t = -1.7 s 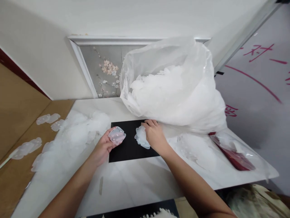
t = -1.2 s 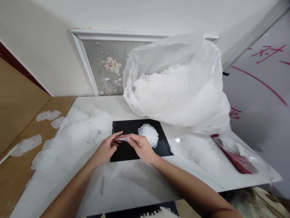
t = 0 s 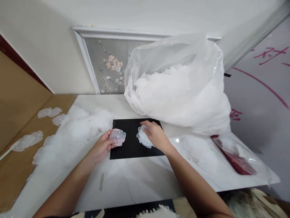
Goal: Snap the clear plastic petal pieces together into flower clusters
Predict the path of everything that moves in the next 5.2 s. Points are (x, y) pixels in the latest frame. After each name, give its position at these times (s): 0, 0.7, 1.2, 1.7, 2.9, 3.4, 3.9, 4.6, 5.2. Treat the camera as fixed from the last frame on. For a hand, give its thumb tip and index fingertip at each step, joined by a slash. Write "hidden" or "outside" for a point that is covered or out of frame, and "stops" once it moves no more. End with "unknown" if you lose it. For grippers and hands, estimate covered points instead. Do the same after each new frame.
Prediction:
small bunch of clear plastic petals: (118, 137) (120, 138) (121, 137) (120, 139) (115, 132) (119, 135) (120, 136) (131, 134) (136, 131)
clear plastic petal piece: hidden hidden hidden hidden (132, 133) (136, 127) hidden hidden hidden
left hand: (117, 139)/(119, 131) (118, 140)/(120, 126) (115, 146)/(120, 125) (116, 143)/(120, 126) (111, 130)/(107, 133) (110, 129)/(112, 130) (110, 127)/(115, 131) (112, 125)/(109, 113) (107, 129)/(112, 128)
right hand: (144, 130)/(139, 125) (141, 124)/(140, 123) (148, 126)/(140, 126) (125, 141)/(119, 138) (134, 129)/(132, 123) (137, 129)/(131, 123) (127, 142)/(125, 125) (137, 124)/(132, 129) (138, 127)/(135, 123)

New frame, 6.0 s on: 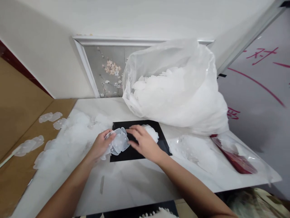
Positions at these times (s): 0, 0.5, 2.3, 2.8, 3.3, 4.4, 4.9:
bunch of clear plastic petals: (116, 142) (113, 141) (105, 141) (105, 141) (110, 144) (107, 149) (104, 145)
clear plastic petal piece: hidden hidden (127, 135) (127, 136) (142, 134) hidden hidden
left hand: (117, 133)/(116, 136) (112, 131)/(111, 133) (106, 129)/(106, 128) (107, 129)/(105, 128) (112, 134)/(114, 136) (112, 134)/(115, 135) (108, 134)/(110, 130)
right hand: (131, 139)/(126, 131) (128, 142)/(128, 147) (138, 123)/(129, 129) (136, 124)/(127, 130) (145, 127)/(143, 128) (130, 138)/(134, 136) (138, 123)/(132, 128)

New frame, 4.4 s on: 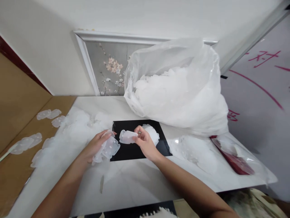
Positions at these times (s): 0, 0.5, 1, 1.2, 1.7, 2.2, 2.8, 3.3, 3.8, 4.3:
bunch of clear plastic petals: (107, 148) (104, 144) (104, 144) (104, 144) (105, 145) (106, 146) (98, 143) (93, 140) stops
clear plastic petal piece: (128, 137) (129, 135) (131, 133) (130, 133) (136, 134) hidden hidden hidden hidden hidden
left hand: (113, 133)/(115, 134) (109, 133)/(110, 129) (109, 133)/(110, 129) (109, 133)/(110, 129) (109, 133)/(111, 130) (111, 133)/(113, 131) (101, 127)/(105, 125) (93, 126)/(95, 121) (94, 126)/(97, 121) (95, 126)/(98, 121)
right hand: (131, 137)/(136, 136) (140, 123)/(133, 127) (140, 122)/(135, 126) (140, 122)/(135, 126) (138, 131)/(136, 124) (135, 136)/(129, 131) (126, 140)/(130, 141) (137, 124)/(129, 131) (137, 124)/(129, 131) (145, 129)/(148, 128)

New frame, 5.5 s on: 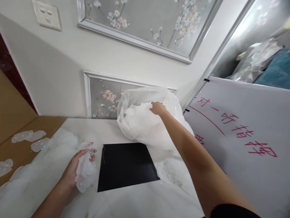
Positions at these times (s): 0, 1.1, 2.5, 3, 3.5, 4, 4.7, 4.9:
bunch of clear plastic petals: (85, 169) (96, 166) (111, 156) (112, 153) (108, 157) (117, 169) stops
clear plastic petal piece: hidden hidden (129, 157) (133, 157) (135, 162) (137, 169) hidden hidden
left hand: (92, 150)/(93, 144) (98, 157)/(99, 145) (107, 152)/(112, 150) (108, 153)/(108, 154) (109, 159)/(105, 151) (118, 159)/(121, 161) (118, 163)/(116, 165) (117, 163)/(116, 164)
right hand: (150, 108)/(150, 104) (107, 173)/(102, 172) (138, 146)/(131, 150) (139, 146)/(136, 151) (126, 165)/(123, 164) (130, 153)/(131, 160) (126, 165)/(128, 166) (132, 154)/(128, 157)

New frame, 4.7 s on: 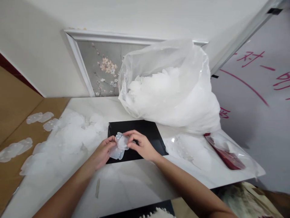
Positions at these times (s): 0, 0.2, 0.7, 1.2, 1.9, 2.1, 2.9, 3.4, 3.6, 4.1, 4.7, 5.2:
bunch of clear plastic petals: (117, 149) (118, 147) (118, 148) (117, 143) (107, 151) (107, 151) (105, 152) (107, 145) (108, 146) (110, 148) (107, 146) (110, 149)
clear plastic petal piece: (122, 141) (128, 140) (129, 140) (140, 147) stops
clear plastic petal piece: hidden hidden hidden hidden (125, 140) (127, 138) (126, 139) (132, 135) (137, 142) hidden hidden hidden
left hand: (119, 142)/(117, 144) (119, 141)/(118, 142) (119, 138)/(121, 138) (105, 129)/(117, 130) (108, 145)/(111, 133) (104, 155)/(109, 139) (108, 144)/(105, 146) (111, 136)/(110, 138) (112, 137)/(111, 138) (114, 139)/(115, 139) (104, 129)/(107, 134) (114, 145)/(113, 140)
right hand: (127, 144)/(130, 144) (134, 134)/(129, 136) (131, 137)/(131, 135) (140, 138)/(131, 133) (129, 141)/(131, 145) (132, 142)/(130, 147) (132, 139)/(135, 142) (139, 128)/(137, 129) (138, 130)/(137, 132) (129, 146)/(123, 138) (135, 132)/(135, 134) (137, 131)/(136, 133)

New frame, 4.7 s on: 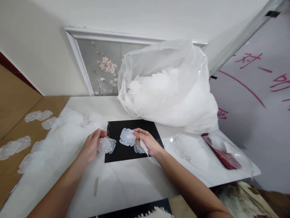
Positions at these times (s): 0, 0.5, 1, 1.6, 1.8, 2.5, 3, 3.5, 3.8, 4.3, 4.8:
bunch of clear plastic petals: (106, 145) (109, 148) (116, 142) (116, 144) (115, 144) (110, 141) (113, 141) (115, 143) (124, 137) (126, 137) (130, 141)
small bunch of clear plastic petals: (130, 138) (132, 137) (140, 149) (141, 148) (142, 148) (143, 147) (145, 147) (133, 155) (143, 151) (145, 151) (146, 153)
bunch of clear plastic petals: hidden hidden hidden hidden hidden hidden hidden hidden (97, 121) (97, 125) (100, 129)
left hand: (104, 129)/(106, 134) (113, 144)/(112, 139) (113, 144)/(114, 131) (110, 150)/(116, 131) (110, 150)/(118, 132) (106, 135)/(111, 127) (96, 127)/(110, 125) (102, 129)/(112, 127) (105, 133)/(105, 128) (100, 132)/(103, 132) (100, 129)/(101, 123)
right hand: (134, 132)/(134, 133) (136, 131)/(135, 132) (133, 134)/(141, 139) (130, 142)/(123, 138) (131, 141)/(124, 144) (133, 132)/(131, 131) (138, 129)/(140, 139) (124, 144)/(123, 145) (130, 135)/(133, 138) (132, 136)/(133, 136) (134, 135)/(133, 137)

